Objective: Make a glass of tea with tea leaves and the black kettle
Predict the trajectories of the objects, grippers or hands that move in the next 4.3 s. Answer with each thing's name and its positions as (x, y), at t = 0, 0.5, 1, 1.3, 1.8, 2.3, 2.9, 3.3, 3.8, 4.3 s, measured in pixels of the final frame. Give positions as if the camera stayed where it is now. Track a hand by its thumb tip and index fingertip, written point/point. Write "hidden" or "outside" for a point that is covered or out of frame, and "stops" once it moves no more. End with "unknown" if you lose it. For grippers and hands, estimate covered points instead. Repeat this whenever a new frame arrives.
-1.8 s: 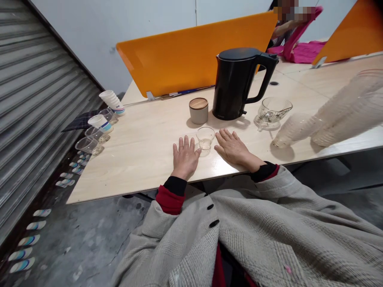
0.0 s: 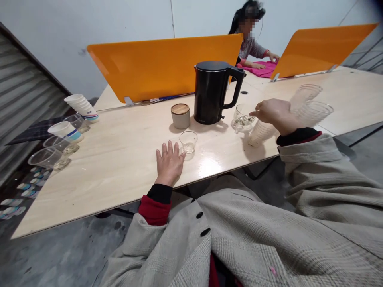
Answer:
long gold spoon: (246, 118) (248, 115) (251, 113) (251, 111) (260, 98) (202, 133) (195, 140) (194, 142) (227, 105) (252, 113)

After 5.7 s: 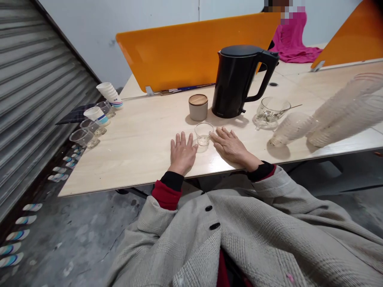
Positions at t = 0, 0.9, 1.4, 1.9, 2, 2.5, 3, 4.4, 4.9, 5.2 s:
clear plastic cup: (203, 134) (203, 134) (203, 134) (203, 134) (203, 134) (203, 134) (206, 136) hidden (76, 153) (77, 153)
left hand: (195, 144)/(190, 134) (196, 146)/(190, 136) (196, 146)/(189, 136) (196, 146)/(189, 136) (196, 146)/(190, 136) (200, 145)/(190, 131) (211, 138)/(208, 132) unknown

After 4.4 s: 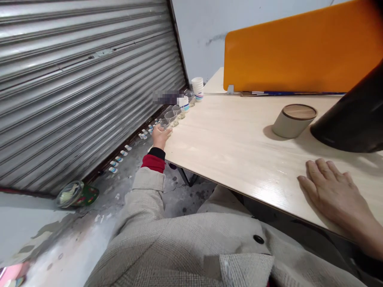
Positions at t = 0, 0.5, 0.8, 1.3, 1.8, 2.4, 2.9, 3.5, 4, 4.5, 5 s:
clear plastic cup: hidden hidden hidden hidden outside outside outside (292, 151) stops
grey ceramic tea canister: (292, 124) (292, 124) (292, 124) (292, 124) (292, 124) (292, 124) (292, 124) (292, 124) (292, 124) (315, 131) (368, 150)
round wooden lid: (299, 112) (299, 112) (299, 112) (299, 112) (299, 112) (299, 112) (299, 112) (299, 112) (299, 112) (333, 118) outside

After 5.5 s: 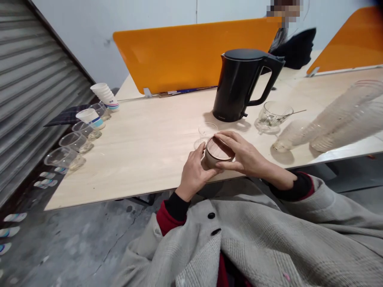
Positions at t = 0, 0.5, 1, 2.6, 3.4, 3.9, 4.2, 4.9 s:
long gold spoon: (288, 115) (288, 115) (288, 115) (278, 117) (234, 155) (236, 141) (237, 140) (239, 130)
round wooden lid: (220, 148) (226, 139) (252, 148) stops
right hand: (215, 165)/(211, 136) (215, 150)/(210, 131) (242, 152)/(246, 134) (312, 116)/(308, 110) (244, 147)/(236, 153) (254, 132)/(253, 133) (257, 132)/(256, 131) (260, 124)/(262, 124)

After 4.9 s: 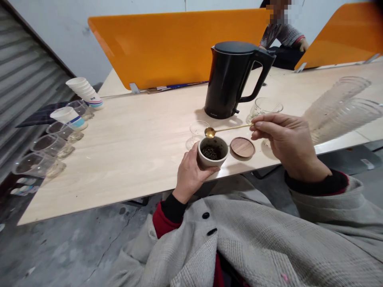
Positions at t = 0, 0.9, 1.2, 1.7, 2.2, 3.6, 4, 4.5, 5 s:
long gold spoon: (231, 128) (221, 118) (280, 94) (270, 111) stops
grey ceramic tea canister: (212, 155) (213, 154) (211, 155) (210, 154) (212, 154) (207, 161) (180, 149) (179, 110) (186, 111)
round wooden lid: (242, 147) (242, 147) (242, 147) (242, 147) (241, 148) (212, 155) (179, 138) (179, 98) (185, 99)
left hand: (221, 168)/(202, 142) (220, 168)/(202, 141) (218, 166)/(202, 141) (216, 165)/(201, 141) (218, 167)/(202, 142) (223, 169)/(204, 143) (193, 156)/(166, 135) (186, 113)/(173, 100) (190, 115)/(182, 98)
right hand: (251, 123)/(253, 122) (242, 117)/(232, 120) (301, 93)/(291, 92) (277, 105)/(277, 104) (233, 156)/(234, 137) (206, 167)/(197, 146) (236, 143)/(230, 127) (220, 150)/(217, 137) (212, 146)/(212, 127)

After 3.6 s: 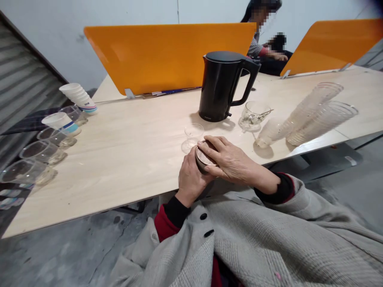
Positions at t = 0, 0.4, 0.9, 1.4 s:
grey ceramic tea canister: (203, 162) (175, 151) (174, 114) (181, 115)
round wooden lid: (206, 155) (174, 140) (174, 102) (180, 104)
left hand: (218, 169)/(199, 144) (188, 157)/(162, 138) (181, 116)/(168, 104) (185, 118)/(177, 102)
right hand: (202, 168)/(192, 148) (229, 144)/(224, 129) (215, 151)/(212, 139) (207, 148)/(207, 130)

